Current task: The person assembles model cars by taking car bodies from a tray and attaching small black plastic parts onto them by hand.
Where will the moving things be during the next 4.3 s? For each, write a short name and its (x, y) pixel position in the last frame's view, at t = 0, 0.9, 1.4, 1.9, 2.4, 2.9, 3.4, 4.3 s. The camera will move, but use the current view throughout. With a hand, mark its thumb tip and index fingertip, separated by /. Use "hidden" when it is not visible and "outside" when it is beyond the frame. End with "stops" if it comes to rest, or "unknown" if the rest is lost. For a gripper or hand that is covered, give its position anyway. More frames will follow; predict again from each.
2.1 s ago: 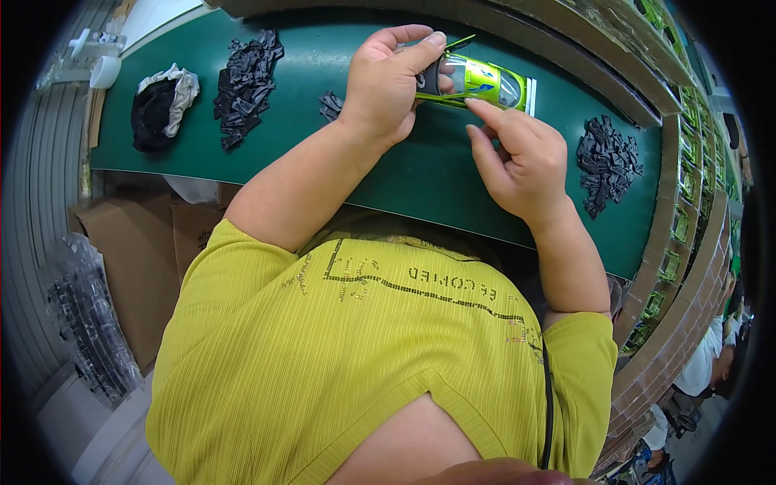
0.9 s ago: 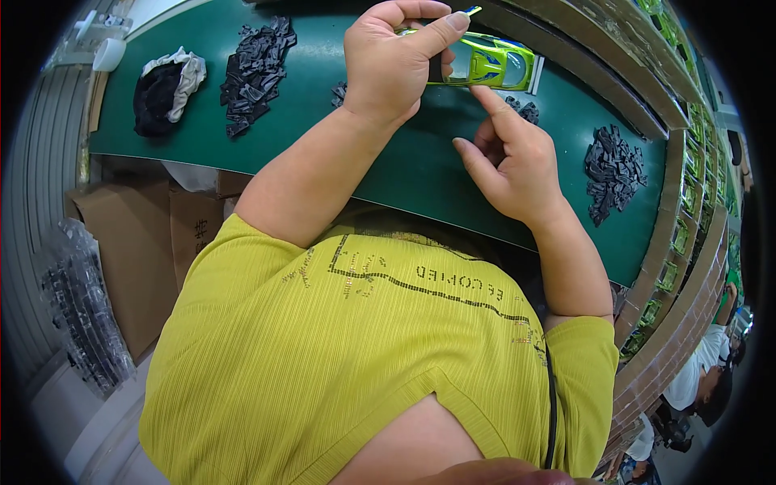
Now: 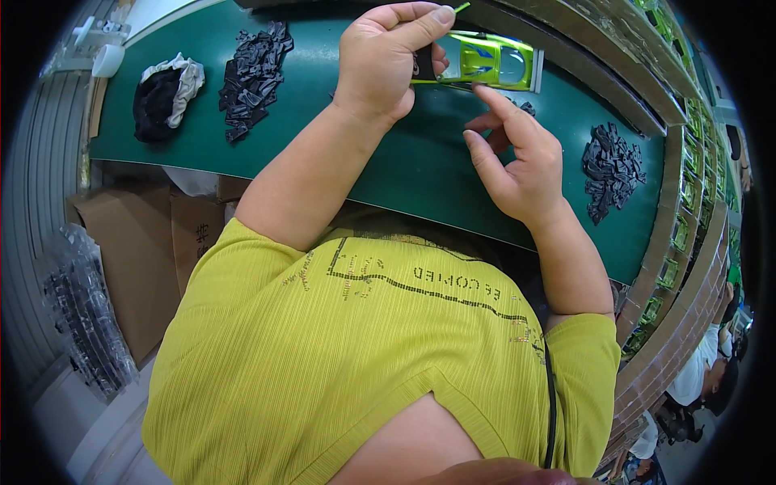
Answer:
green model car body: (480, 61) (518, 83) (496, 64) (503, 79) (503, 82) (524, 91) (507, 71) (491, 102)
left hand: (438, 10)/(441, 13) (478, 32)/(483, 39) (447, 25)/(461, 35) (462, 38)/(468, 48) (461, 38)/(468, 41) (487, 54)/(484, 37) (456, 28)/(462, 28) (465, 43)/(477, 57)
right hand: (473, 134)/(474, 91) (497, 111)/(488, 131) (489, 140)/(493, 126) (482, 127)/(494, 126) (480, 128)/(489, 122) (502, 117)/(490, 137) (494, 116)/(478, 126) (485, 136)/(520, 45)

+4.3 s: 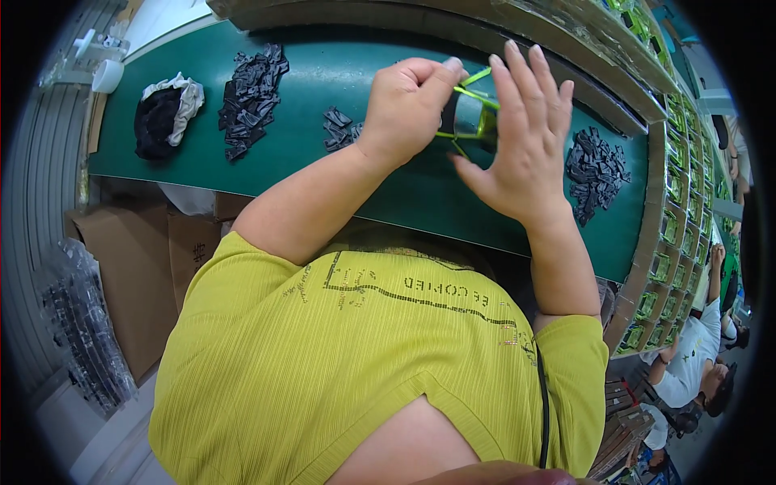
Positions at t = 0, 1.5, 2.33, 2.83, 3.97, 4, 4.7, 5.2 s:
green model car body: (473, 115) outside outside outside outside outside hidden hidden
green model car body: hidden hidden hidden hidden hidden hidden (500, 204) (444, 182)
left hand: (447, 61)/(459, 74) (373, 15)/(384, 31) (397, 55)/(397, 63) (387, 62)/(385, 67) (402, 70)/(397, 73) (403, 70)/(398, 73) (466, 170)/(526, 156) (423, 200)/(431, 153)
right hand: (469, 148)/(497, 60) outside outside outside outside/(626, 2) outside/(629, 3) (525, 205)/(497, 202) (510, 133)/(524, 132)

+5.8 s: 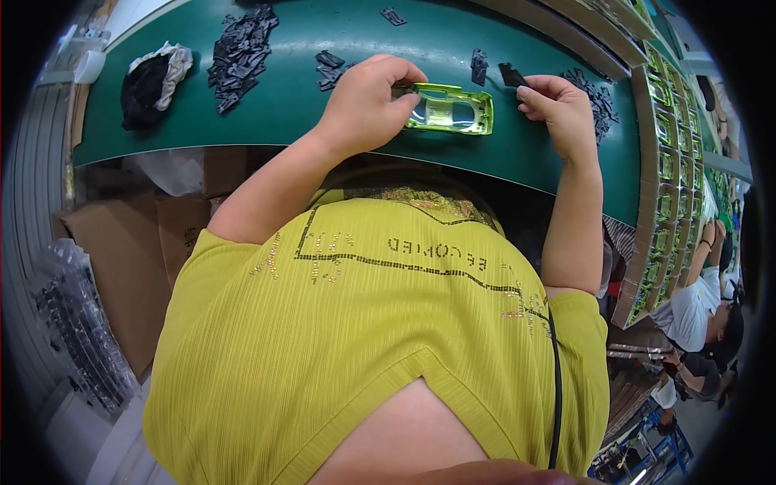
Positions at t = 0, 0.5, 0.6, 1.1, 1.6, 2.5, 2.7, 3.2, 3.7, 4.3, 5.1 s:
green model car body: (441, 112) (446, 115) (446, 115) (442, 114) (433, 112) (438, 121) (439, 121) (448, 121) (448, 123) (442, 126) (454, 146)
small black plastic part: (512, 76) (498, 73) (492, 70) (450, 97) (428, 94) hidden hidden hidden hidden hidden hidden
small black plastic part: (393, 17) (393, 17) (393, 17) (393, 17) (393, 17) (393, 17) (393, 17) (393, 17) (404, 12) (430, 134) hidden
left hand: (415, 98)/(419, 81) (459, 63)/(459, 41) (474, 68)/(472, 52) (418, 105)/(428, 82) (417, 101)/(419, 85) (426, 100)/(426, 90) (425, 99)/(423, 95) (441, 134)/(432, 87) (421, 142)/(432, 112) (419, 134)/(445, 91) (421, 161)/(442, 131)
right hand: (520, 89)/(519, 80) (517, 76)/(509, 70) (510, 69)/(502, 66) (478, 104)/(478, 95) (450, 99)/(451, 96) (453, 103)/(460, 101) (455, 104)/(462, 99) (443, 57)/(450, 53) (415, 19)/(419, 14) (457, 135)/(450, 131) (406, 71)/(404, 59)

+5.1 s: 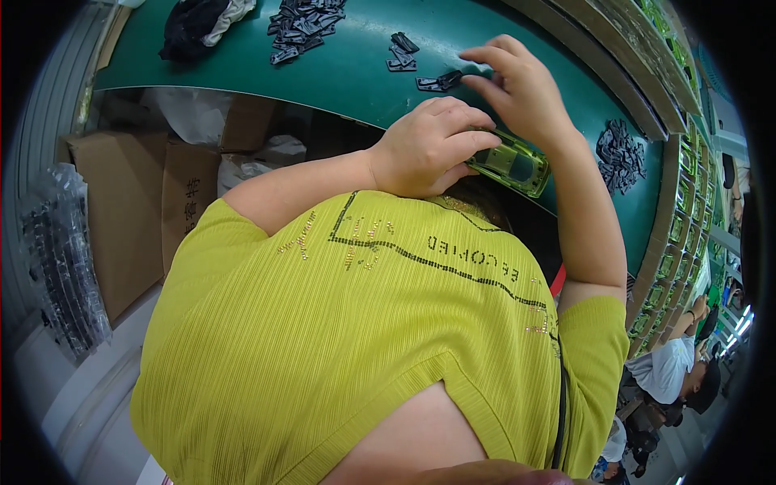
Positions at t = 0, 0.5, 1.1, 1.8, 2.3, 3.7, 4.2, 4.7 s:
green model car body: (502, 161) (499, 152) (493, 143) (496, 144) (494, 146) (528, 119) (553, 115) (535, 111)
small black plastic part: (450, 80) (495, 66) (483, 150) (486, 155) hidden hidden hidden hidden
left hand: (464, 166)/(496, 144) (464, 163)/(492, 129) (468, 150)/(509, 118) (471, 151)/(504, 126) (475, 160)/(484, 153) (505, 142)/(522, 116) (572, 69)/(575, 69) (528, 49)/(544, 62)
right hand: (472, 77)/(472, 65) (501, 77)/(499, 66) (504, 156)/(499, 149) (511, 158)/(503, 150) (497, 169)/(500, 149) (542, 134)/(548, 93) (569, 84)/(573, 75) (555, 87)/(554, 73)

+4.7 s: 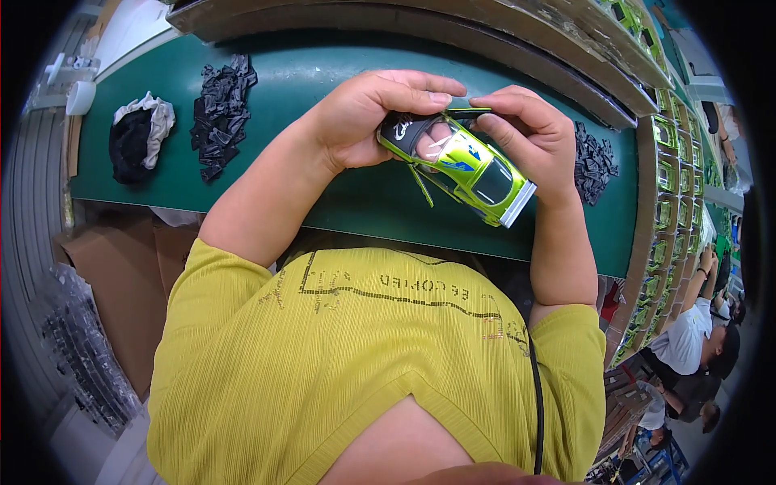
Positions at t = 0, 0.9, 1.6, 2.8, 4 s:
green model car body: (461, 161) (467, 175) (461, 178) (460, 90) (462, 81)
left hand: (436, 94)/(465, 94) (452, 104)/(471, 106) (446, 108)/(466, 103) (403, 39)/(422, 32) (387, 42)/(407, 35)
right hand: (481, 124)/(476, 108) (478, 138)/(477, 124) (485, 138)/(484, 129) (588, 127)/(577, 134) (469, 121)/(464, 156)

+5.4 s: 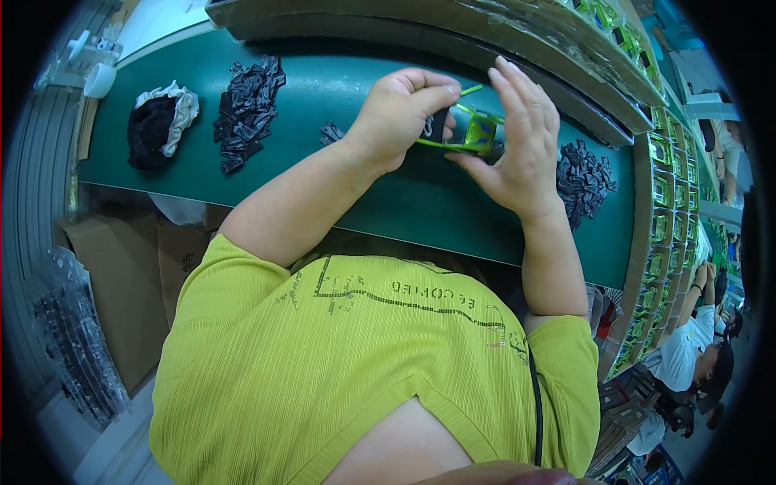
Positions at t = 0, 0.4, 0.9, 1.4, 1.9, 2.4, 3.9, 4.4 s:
green model car body: (468, 129) (463, 120) (606, 34) hidden hidden hidden hidden hidden
small black plastic part: hidden hidden hidden hidden hidden hidden (525, 146) (430, 180)
left hand: (453, 83)/(455, 85) (450, 67)/(454, 75) (420, 61)/(420, 32) (431, 67)/(439, 62) (465, 123)/(467, 122) (468, 121)/(467, 120) (406, 179)/(411, 159) (412, 179)/(415, 164)
right hand: (464, 141)/(488, 81) (468, 140)/(488, 91) (640, 86)/(643, 64) (624, 18)/(613, 3) outside outside (526, 151)/(524, 146) (449, 186)/(444, 178)

